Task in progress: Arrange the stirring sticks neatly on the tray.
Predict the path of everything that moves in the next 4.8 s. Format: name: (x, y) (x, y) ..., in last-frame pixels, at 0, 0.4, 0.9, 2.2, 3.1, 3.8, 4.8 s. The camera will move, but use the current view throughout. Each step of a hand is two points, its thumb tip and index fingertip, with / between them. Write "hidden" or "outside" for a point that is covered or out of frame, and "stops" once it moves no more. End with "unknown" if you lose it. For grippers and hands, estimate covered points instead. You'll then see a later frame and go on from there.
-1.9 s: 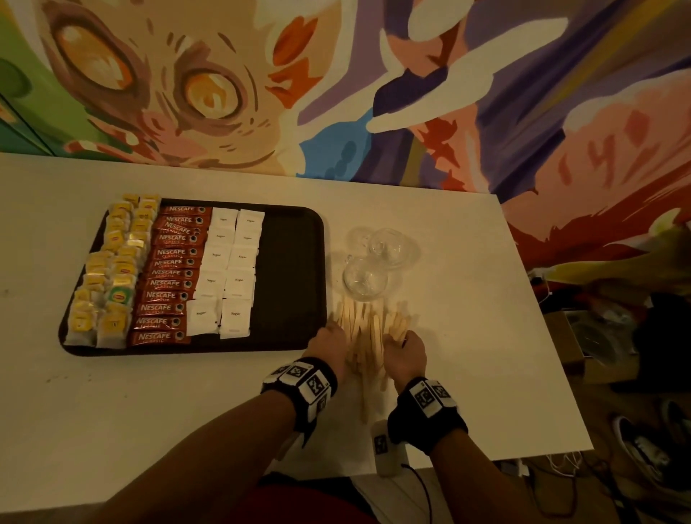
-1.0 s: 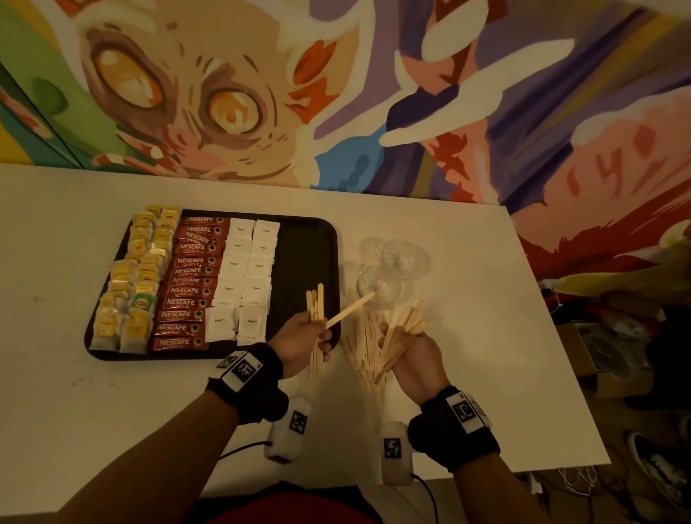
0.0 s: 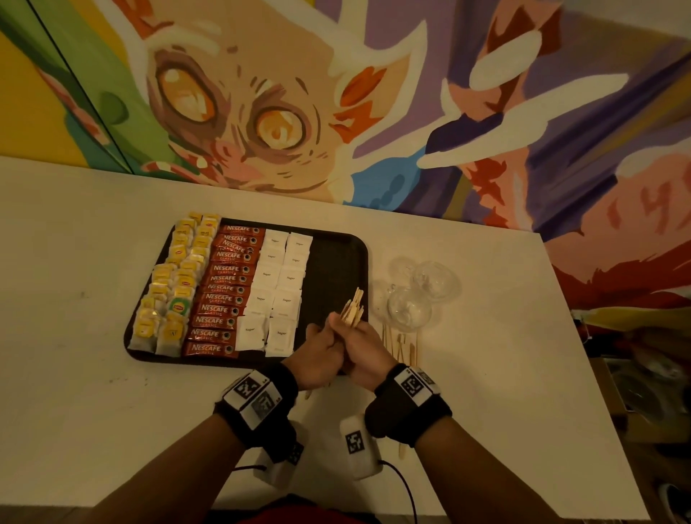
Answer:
bunch of wooden stirring sticks: (345, 324) (345, 315) (332, 280) (327, 314) (329, 290) (316, 310) (313, 281)
left hand: (346, 332)/(353, 321) (315, 318)/(330, 330) (308, 265)/(340, 280) (302, 288)/(337, 306) (309, 280)/(322, 318) (293, 281)/(318, 328) (285, 300)/(285, 304)
right hand: (331, 315)/(322, 325) (342, 292)/(337, 295) (316, 289)/(313, 276) (317, 273)/(316, 295) (302, 273)/(313, 269) (321, 260)/(315, 262) (302, 275)/(304, 271)

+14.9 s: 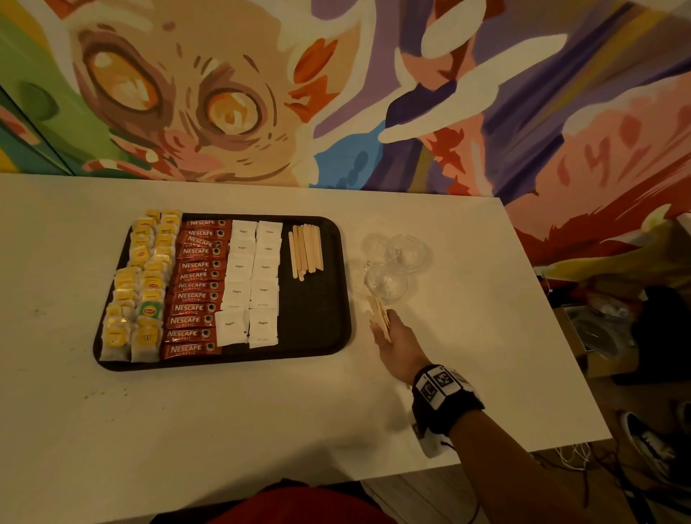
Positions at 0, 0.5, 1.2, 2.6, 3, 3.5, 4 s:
bunch of wooden stirring sticks: hidden hidden (282, 265) (248, 273) (257, 259) (258, 261) (239, 281)

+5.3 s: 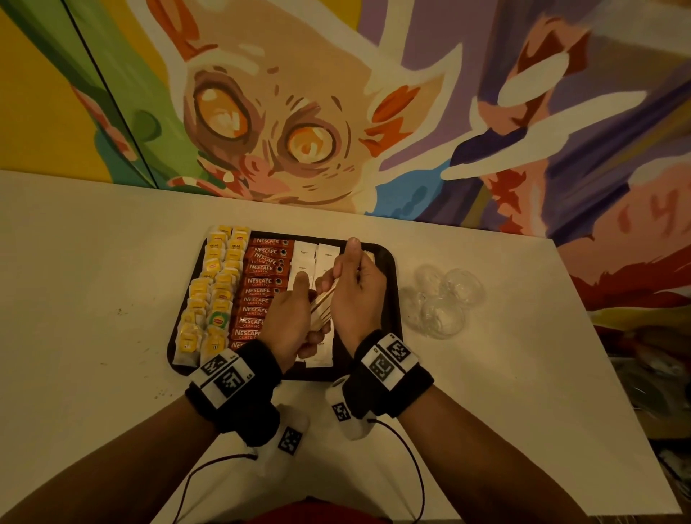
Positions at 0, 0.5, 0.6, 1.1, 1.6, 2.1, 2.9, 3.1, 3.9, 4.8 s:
bunch of wooden stirring sticks: (327, 300) (323, 285) (324, 287) (352, 305) hidden hidden hidden hidden hidden hidden
left hand: (303, 272)/(327, 311) (304, 289)/(327, 296) (307, 294)/(329, 300) (273, 365)/(276, 372) unknown
right hand: (352, 242)/(335, 275) (307, 286)/(315, 269) (311, 286)/(306, 276) (345, 288)/(344, 289) unknown

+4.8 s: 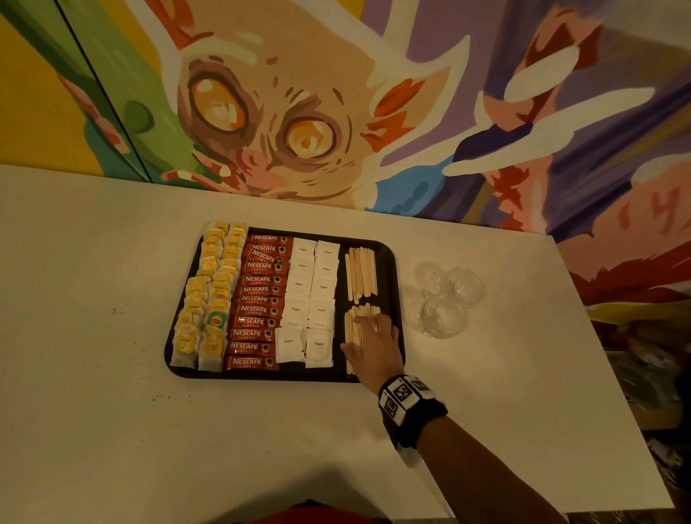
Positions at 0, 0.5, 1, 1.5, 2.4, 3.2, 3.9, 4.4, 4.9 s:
black tray with sachets: (286, 304) (289, 304) (293, 303) (287, 292) (283, 261) (278, 256) stops
clear glass cup: (444, 316) (444, 316) (444, 316) (444, 316) (444, 316) (444, 316) (444, 316) (449, 316) (428, 272)
clear glass cup: (463, 287) (463, 287) (463, 287) (463, 287) (463, 287) (463, 287) (463, 287) (459, 287) (447, 252)

